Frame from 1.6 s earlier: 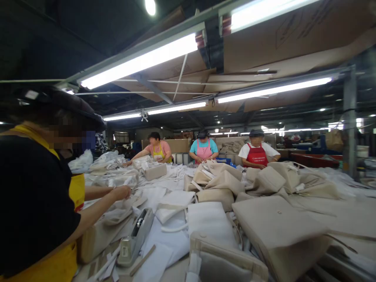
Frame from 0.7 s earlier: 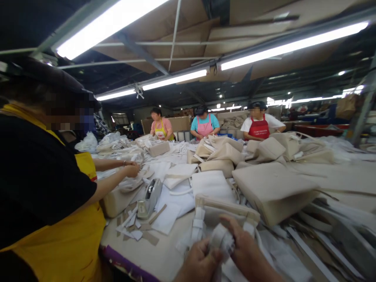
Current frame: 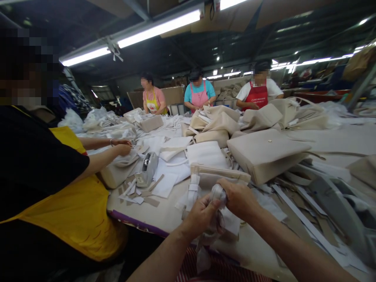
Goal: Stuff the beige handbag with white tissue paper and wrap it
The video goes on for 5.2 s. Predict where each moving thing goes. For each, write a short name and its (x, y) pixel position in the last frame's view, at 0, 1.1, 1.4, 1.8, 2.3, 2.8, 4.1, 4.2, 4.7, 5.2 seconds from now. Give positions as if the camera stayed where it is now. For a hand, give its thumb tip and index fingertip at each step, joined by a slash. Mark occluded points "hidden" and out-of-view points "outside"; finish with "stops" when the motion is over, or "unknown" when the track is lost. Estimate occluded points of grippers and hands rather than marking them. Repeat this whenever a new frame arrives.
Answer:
white-wrapped folded strap bundle: (218, 197) (221, 199) (221, 201) (224, 199) (221, 197) (230, 201) (223, 198) (227, 202) (230, 202) (234, 202)
left hand: (220, 200)/(223, 206) (224, 196)/(222, 198) (222, 191)/(217, 198) (225, 196)/(223, 203) (224, 196)/(224, 200) (224, 195)/(223, 198) (228, 199)/(227, 200) (228, 197)/(226, 200) (227, 202)/(228, 200) (230, 203)/(231, 202)
right hand: (225, 195)/(219, 189) (229, 192)/(223, 190) (230, 194)/(227, 196) (231, 197)/(227, 196) (229, 195)/(226, 196) (238, 194)/(238, 199) (232, 197)/(224, 189) (236, 196)/(233, 190) (234, 199)/(235, 208) (237, 200)/(230, 194)

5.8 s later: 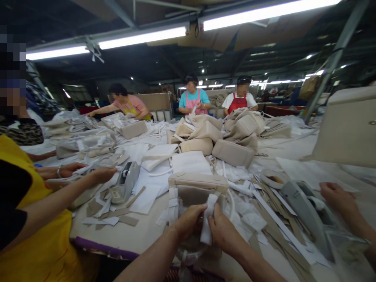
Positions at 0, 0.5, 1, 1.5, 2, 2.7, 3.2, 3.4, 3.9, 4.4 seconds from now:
beige handbag with gold clasp: (197, 213) (197, 213) (197, 213) (205, 211) (205, 211) (204, 211) (203, 209) (204, 210) (203, 214) (197, 218)
white-wrapped folded strap bundle: (209, 219) (210, 217) (207, 219) (206, 219) (205, 220) (206, 224) (205, 224) (203, 229) (203, 231) (206, 232)
brown and white paper strip: hidden hidden (273, 223) (281, 228) (256, 227) (222, 225) (216, 222) (223, 237) (209, 221) (201, 210)
left hand: (209, 209)/(214, 214) (215, 213)/(217, 213) (213, 211)/(213, 214) (213, 214)/(214, 215) (210, 216)/(211, 218) (210, 218)/(202, 207) (210, 222)/(209, 219) (206, 229)/(208, 226) (210, 230)/(211, 228) (212, 228)/(213, 226)
right hand: (212, 217)/(211, 203) (217, 226)/(216, 205) (278, 233)/(277, 233) (286, 225)/(282, 227) unknown

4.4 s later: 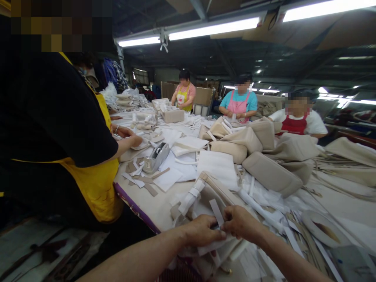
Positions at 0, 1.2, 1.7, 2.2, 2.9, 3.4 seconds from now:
white-wrapped folded strap bundle: (216, 237) (215, 236) (216, 233) (215, 234) (221, 231) (219, 233)
brown and white paper strip: (217, 214) (220, 214) (224, 227) (223, 229) (229, 228) (226, 229)
right hand: (225, 229)/(227, 226) (226, 224)/(222, 223) (231, 228)/(225, 231) (235, 240)/(224, 233) (239, 244)/(233, 244) (231, 239)/(227, 247)

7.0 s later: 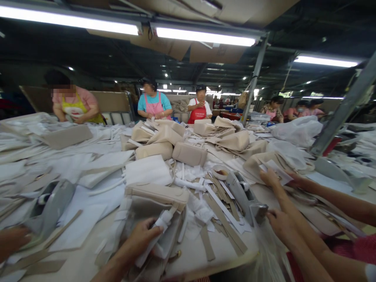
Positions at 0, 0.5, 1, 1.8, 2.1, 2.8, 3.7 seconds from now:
left hand: (164, 225)/(165, 224) (163, 232)/(166, 228) (162, 230)/(164, 228) (164, 229)/(167, 227) (165, 230)/(167, 228) (161, 221)/(163, 225) (161, 213)/(163, 219)

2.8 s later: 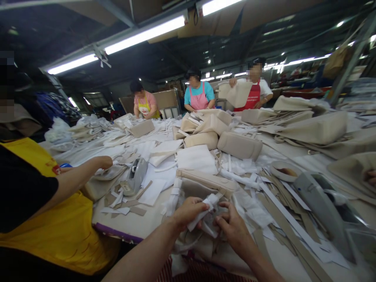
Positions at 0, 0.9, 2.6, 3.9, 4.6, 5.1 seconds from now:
beige handbag with gold clasp: (204, 208) (200, 211) (189, 189) (180, 209) (174, 193) (167, 181)
left hand: (209, 206)/(211, 210) (208, 198)/(210, 205) (157, 170)/(164, 171) (156, 224)/(164, 219) (157, 229)/(164, 222) (161, 208)/(165, 219)
right hand: (218, 216)/(217, 205) (210, 206)/(200, 198) (218, 176)/(216, 171) (214, 210)/(202, 190) (199, 148)/(202, 150) (166, 185)/(166, 186)

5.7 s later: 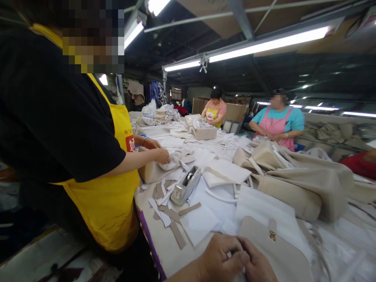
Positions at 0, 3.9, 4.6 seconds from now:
beige handbag with gold clasp: (266, 259) (266, 259) outside
translucent white wrapping sheet: (232, 262) (206, 220) (254, 247)
right hand: (237, 252)/(230, 242) (241, 215)/(243, 219) outside/(361, 253)

